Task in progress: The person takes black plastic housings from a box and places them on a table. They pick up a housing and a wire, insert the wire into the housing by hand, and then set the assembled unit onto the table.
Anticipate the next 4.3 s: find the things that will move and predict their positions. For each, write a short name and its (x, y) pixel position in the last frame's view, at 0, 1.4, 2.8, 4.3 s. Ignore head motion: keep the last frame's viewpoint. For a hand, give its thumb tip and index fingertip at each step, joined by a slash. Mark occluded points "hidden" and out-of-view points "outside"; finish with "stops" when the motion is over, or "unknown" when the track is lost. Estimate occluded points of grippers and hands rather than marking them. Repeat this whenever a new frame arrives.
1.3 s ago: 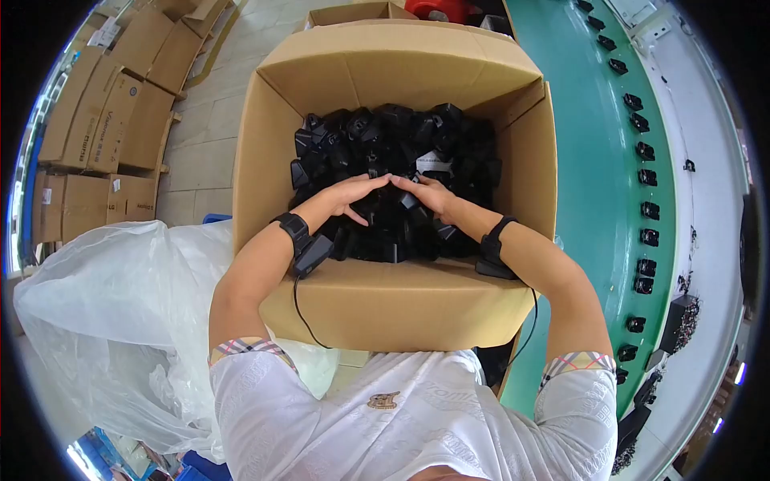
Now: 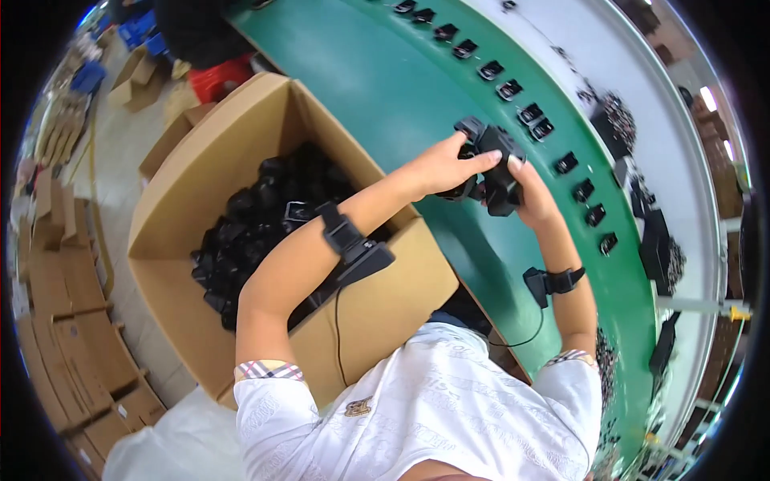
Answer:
bunch of black plastic housings: (487, 168) (467, 207) stops
bunch of black plastic housings: hidden hidden (261, 259) (246, 194)
left hand: (500, 156)/(486, 149) (247, 263)/(209, 253) (240, 257)/(234, 278) (207, 170)/(231, 163)
right hand: (507, 158)/(486, 151) (250, 214)/(256, 182) (247, 245)/(257, 212) (225, 185)/(238, 148)

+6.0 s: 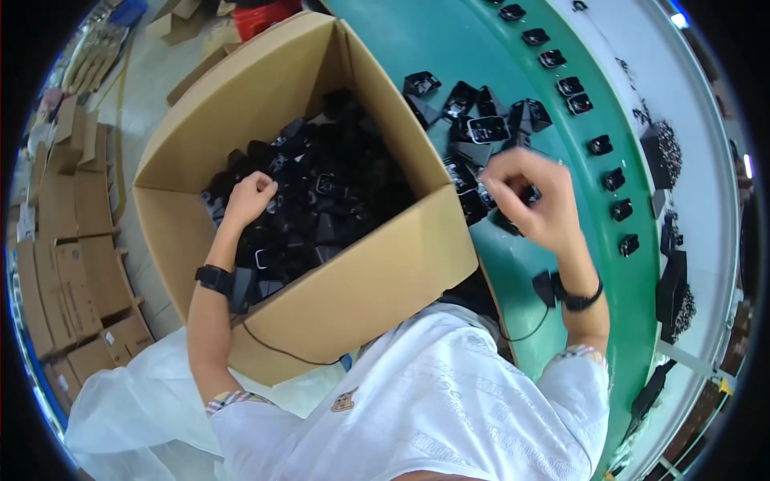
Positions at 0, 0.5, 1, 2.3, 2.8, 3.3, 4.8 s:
left hand: (277, 182)/(271, 180) (277, 199)/(269, 186) (268, 192)/(253, 173) (269, 240)/(251, 241) (277, 246)/(264, 252) (297, 241)/(288, 255) (310, 203)/(319, 208)
right hand: (489, 193)/(486, 178) (489, 226)/(487, 211) (494, 198)/(480, 166) (371, 184)/(389, 164) (373, 208)/(400, 185) (355, 202)/(385, 196) (333, 241)/(317, 215)

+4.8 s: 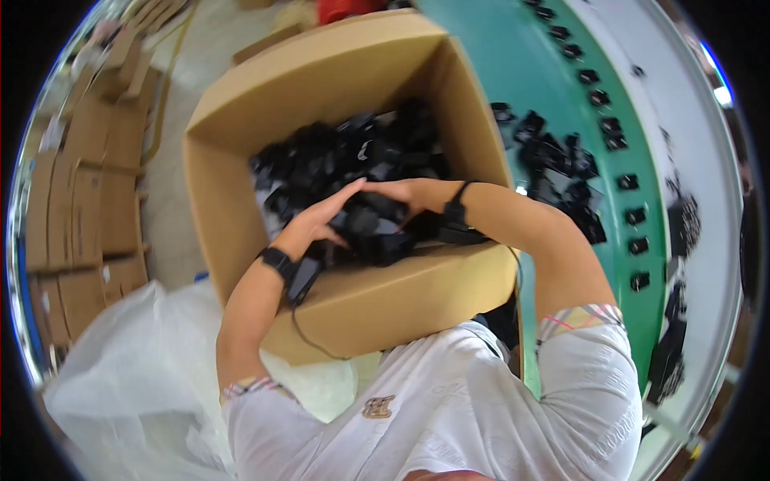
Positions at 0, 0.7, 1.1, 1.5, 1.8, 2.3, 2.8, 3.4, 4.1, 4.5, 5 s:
bunch of black plastic housings: (373, 225) (461, 88) (603, 260) (596, 307) (593, 323) (588, 341) stops
black plastic housing: hidden hidden hidden hidden hidden (555, 376) (555, 376) (539, 366) (546, 360) (550, 353) (562, 366)
left hand: (363, 185)/(363, 194) (473, 48)/(455, 59) (615, 278)/(609, 227) (599, 311)/(603, 278) (595, 319)/(607, 297) (574, 332)/(591, 305) (585, 327)/(600, 309) (535, 371)/(542, 364) (529, 365)/(541, 358) (538, 357)/(536, 349) (554, 384)/(568, 358)
right hand: (375, 225)/(358, 202) (486, 65)/(481, 57) (614, 264)/(624, 248) (603, 312)/(620, 307) (597, 329)/(617, 326) (586, 369)/(598, 363) (577, 416)/(578, 404) (562, 408)/(574, 400) (571, 389)/(575, 390) (574, 385)/(577, 381) (576, 379)/(583, 380)

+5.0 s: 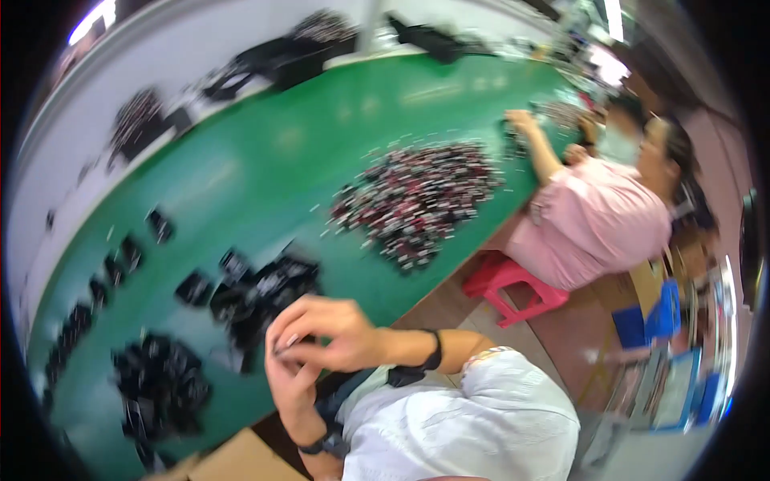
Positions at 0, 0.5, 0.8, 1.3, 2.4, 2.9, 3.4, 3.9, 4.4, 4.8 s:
black plastic housing: (292, 352) (265, 348) (262, 361) (255, 369) (257, 360) (261, 353) (264, 334) (257, 342) (262, 352) (277, 370)
small component with red wire: (308, 307) (305, 333) (296, 347) (292, 346) (294, 372) (300, 359) (298, 313) (294, 317) (291, 321) (316, 339)
left hand: (320, 357)/(289, 319) (266, 362)/(245, 309) (273, 359)/(254, 328) (287, 364)/(245, 338) (248, 363)/(242, 326) (252, 353)/(233, 321) (289, 345)/(246, 326) (288, 350)/(251, 332) (297, 358)/(254, 339) (314, 377)/(267, 350)
right hand: (291, 348)/(288, 338) (310, 335)/(303, 330) (302, 348)/(295, 345) (299, 349)/(287, 341) (291, 363)/(274, 362) (302, 366)/(279, 348) (296, 317)/(267, 314) (282, 325)/(270, 327) (288, 328)/(279, 341) (314, 352)/(305, 353)

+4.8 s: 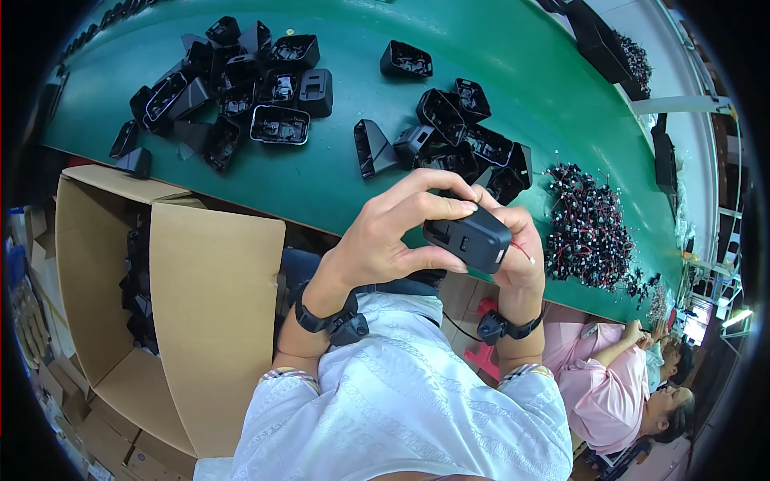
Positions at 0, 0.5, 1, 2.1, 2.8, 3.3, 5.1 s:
black plastic housing: (467, 234) (472, 252) (479, 208) outside stops
black plastic housing: (374, 147) (374, 147) (374, 147) (374, 147) (387, 178) (398, 213) (482, 232)
small component with red wire: hidden hidden hidden hidden (539, 175) (535, 171) (529, 242)
left hand: (461, 272)/(471, 204) (456, 287)/(475, 233) (460, 234)/(469, 183) (403, 180)/(386, 127) (390, 204)/(394, 142) (406, 237)/(409, 168) (468, 236)/(469, 183)
right hand: (490, 253)/(473, 241) (484, 274)/(477, 263) (489, 252)/(486, 224) (525, 63)/(523, 39) (545, 175)/(546, 171) (539, 187)/(550, 171) (521, 247)/(535, 214)

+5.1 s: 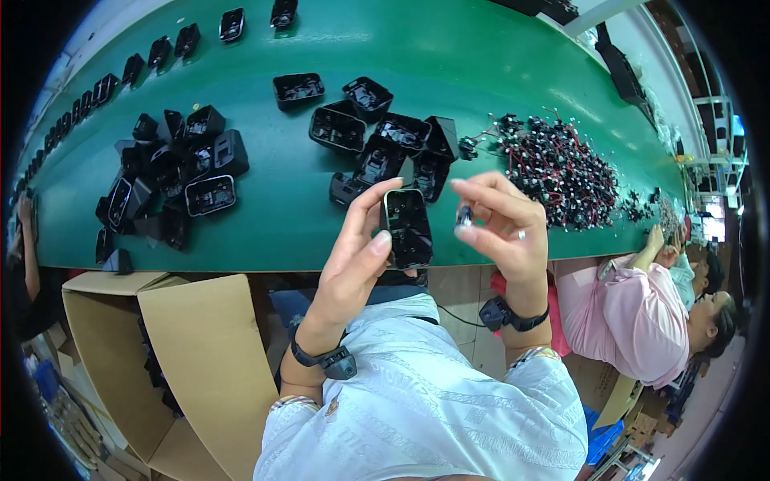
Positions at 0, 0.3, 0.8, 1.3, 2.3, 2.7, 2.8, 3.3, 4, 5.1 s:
black plastic housing: (407, 227) (394, 232) (365, 250) (346, 248) (334, 255) (338, 256) (338, 258) (355, 240) outside outside
small component with red wire: (467, 218) (435, 233) (406, 244) (384, 255) (365, 264) (362, 270) (361, 270) (422, 253) hidden hidden
black plastic housing: (346, 189) (346, 189) (346, 189) (346, 189) (346, 189) (346, 189) (346, 189) (346, 189) (345, 204) (299, 188)
left hand: (387, 238)/(387, 181) (379, 247)/(385, 186) (360, 273)/(381, 192) (291, 238)/(372, 220) (290, 230)/(358, 225) (299, 226)/(356, 226) (295, 218)/(355, 223) (335, 210)/(375, 235) (371, 213)/(347, 170) (306, 204)/(262, 173)
right hand: (461, 226)/(461, 186) (432, 236)/(436, 225) (400, 244)/(402, 235) (386, 256)/(387, 249) (358, 272)/(362, 259) (362, 274)/(356, 261) (365, 280)/(354, 261) (396, 287)/(387, 256) (339, 19)/(347, 3) (511, 138)/(512, 129)

